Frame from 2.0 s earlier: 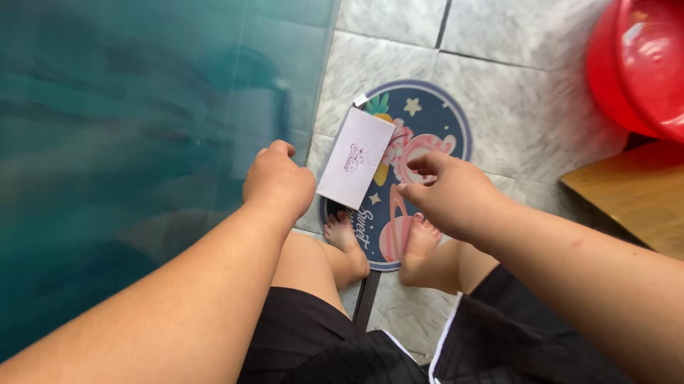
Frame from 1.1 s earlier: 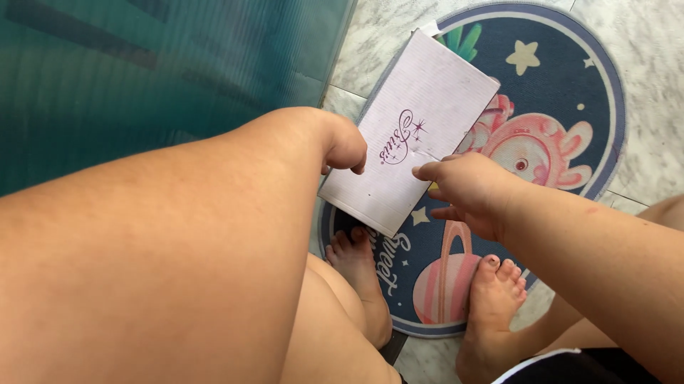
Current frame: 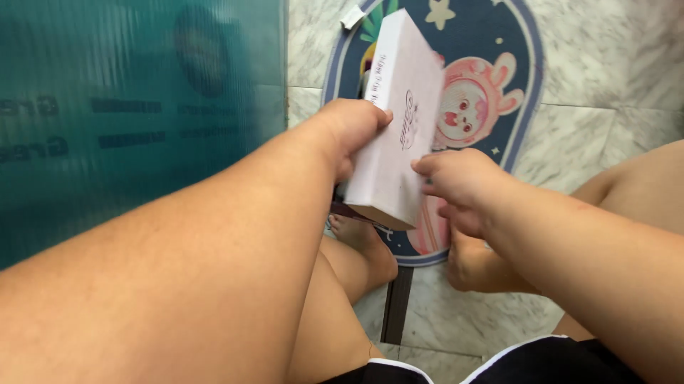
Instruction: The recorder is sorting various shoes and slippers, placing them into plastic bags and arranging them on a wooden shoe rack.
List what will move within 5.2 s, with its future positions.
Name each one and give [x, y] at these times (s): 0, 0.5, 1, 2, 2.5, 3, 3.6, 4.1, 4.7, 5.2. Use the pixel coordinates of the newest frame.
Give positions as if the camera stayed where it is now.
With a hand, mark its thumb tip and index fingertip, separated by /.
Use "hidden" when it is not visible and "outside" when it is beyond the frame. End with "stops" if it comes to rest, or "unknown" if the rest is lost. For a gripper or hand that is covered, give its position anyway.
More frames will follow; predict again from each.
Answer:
white Biti's shoebox: [398, 126] [392, 175] [419, 164] hidden hidden hidden hidden hidden hidden hidden
left hand: [392, 114]/[394, 124] [381, 156]/[357, 157] [382, 138]/[382, 144] unknown
right hand: [414, 164]/[414, 162] [419, 159]/[412, 163] [457, 125]/[476, 127] unknown

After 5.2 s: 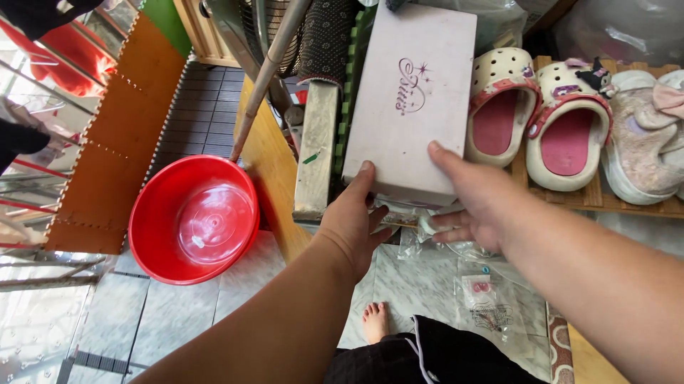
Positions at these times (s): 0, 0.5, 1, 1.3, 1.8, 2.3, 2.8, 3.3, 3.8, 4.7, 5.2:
white Biti's shoebox: [411, 103] [419, 103] [412, 119] [403, 112] [403, 112] hidden hidden hidden hidden hidden hidden
left hand: [366, 166]/[372, 178] [372, 163]/[379, 188] [420, 203]/[424, 220] [426, 208]/[426, 210] [419, 231]/[419, 232] [440, 271]/[442, 268] [437, 280]/[439, 275] [420, 283]/[424, 276] [436, 294]/[437, 291] [461, 288]/[465, 285] [419, 226]/[424, 225]
right hand: [431, 148]/[433, 172] [445, 145]/[437, 168] [459, 179]/[453, 197] [463, 193]/[455, 214] [446, 243]/[441, 248] [430, 307]/[440, 283] [431, 317]/[435, 299] [426, 315]/[441, 302] [441, 323]/[450, 305] [470, 308]/[463, 301] [435, 238]/[431, 240]

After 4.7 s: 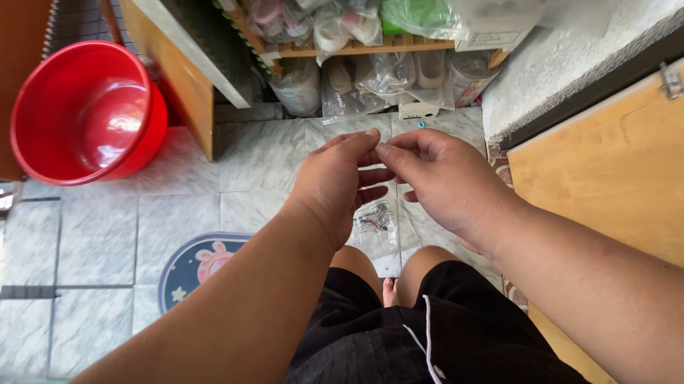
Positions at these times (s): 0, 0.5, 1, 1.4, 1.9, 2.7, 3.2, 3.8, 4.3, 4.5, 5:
clear bag of cream shoes: hidden hidden hidden [341, 27] [342, 42] [350, 52] [341, 100] [293, 149] [274, 173] [270, 183] [263, 199]
left hand: [372, 132]/[382, 136] [342, 113]/[350, 116] [348, 104]/[356, 106] [334, 45]/[329, 48] [344, 35]/[354, 39] [339, 78]/[342, 78] [331, 124]/[328, 129] [291, 177]/[294, 178] [276, 200]/[281, 197] [266, 206]/[271, 204] [253, 194]/[252, 194]
right hand: [385, 149]/[383, 153] [360, 120]/[359, 127] [359, 106]/[358, 112] [382, 53]/[387, 56] [383, 50]/[383, 55] [381, 72]/[377, 74] [360, 97]/[355, 99] [311, 148]/[316, 151] [291, 168]/[308, 169] [295, 176]/[303, 174] [296, 166]/[298, 167]

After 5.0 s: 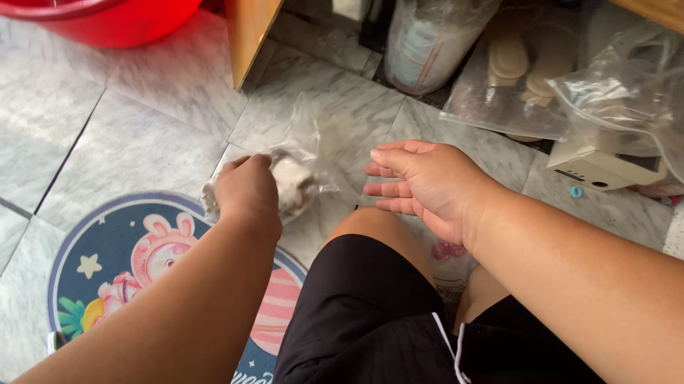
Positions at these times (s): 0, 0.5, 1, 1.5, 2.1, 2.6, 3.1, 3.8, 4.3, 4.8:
clear bag of cream shoes: [280, 179] [307, 199] hidden hidden hidden hidden hidden hidden hidden hidden
left hand: [265, 157]/[261, 155] [472, 101]/[465, 100] outside/[659, 20] outside outside outside outside [677, 43]/outside outside outside
right hand: [379, 152]/[372, 153] [541, 135]/[514, 144] outside outside outside outside outside outside outside outside

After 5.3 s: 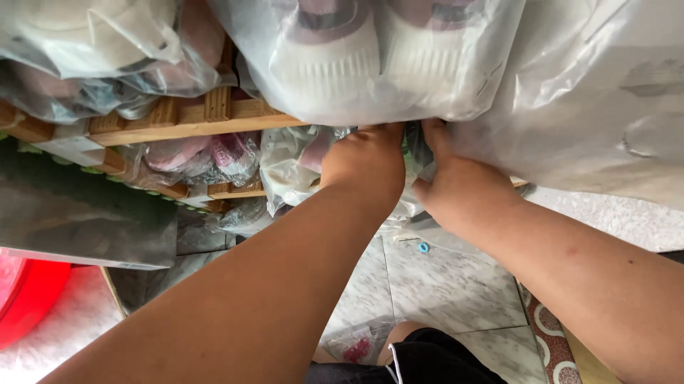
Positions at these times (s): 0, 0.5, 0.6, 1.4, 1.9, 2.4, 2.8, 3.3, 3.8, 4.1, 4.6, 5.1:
clear bag of dark shoes: [415, 147] [426, 148] [424, 144] [397, 148] [373, 121] [373, 140] [361, 145] [362, 148] [355, 140] [350, 142] [350, 168] [326, 220]
left hand: [379, 169]/[385, 118] [393, 183]/[412, 126] [396, 179]/[411, 128] [371, 151]/[375, 139] [344, 163]/[353, 139] [364, 147]/[292, 150] [335, 133]/[317, 139] [327, 122]/[306, 144] [341, 137]/[315, 145] [354, 170]/[320, 163] [341, 167]/[321, 170] [317, 240]/[313, 220]
right hand: [420, 187]/[436, 109] [455, 196]/[449, 140] [463, 194]/[450, 144] [446, 195]/[424, 159] [413, 183]/[419, 162] [422, 145]/[430, 139] [397, 135]/[412, 123] [398, 116]/[397, 134] [408, 127]/[419, 91] [409, 171]/[420, 119] [412, 170]/[416, 134] [390, 248]/[393, 205]

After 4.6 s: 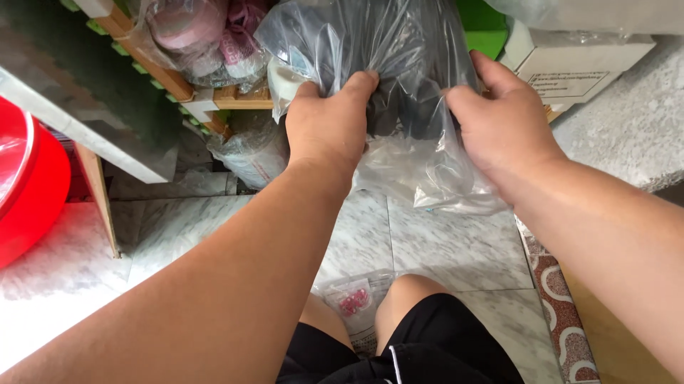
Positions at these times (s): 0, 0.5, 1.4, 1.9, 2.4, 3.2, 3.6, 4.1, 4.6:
clear bag of dark shoes: [383, 75] [343, 141] [195, 245] [168, 268] [199, 278] [159, 268] stops
left hand: [371, 73]/[341, 88] [329, 165]/[325, 147] [202, 258]/[215, 252] [188, 284]/[198, 279] [194, 310]/[179, 313] [230, 196]/[219, 181] [238, 151]/[222, 137] [184, 48]/[156, 45] [210, 84]/[197, 65]
right hand: [449, 90]/[455, 55] [408, 182]/[414, 141] [272, 236]/[274, 193] [242, 272]/[237, 249] [239, 273]/[234, 252] [258, 206]/[253, 185] [268, 161]/[261, 145] [274, 80]/[267, 72] [286, 38]/[287, 31]

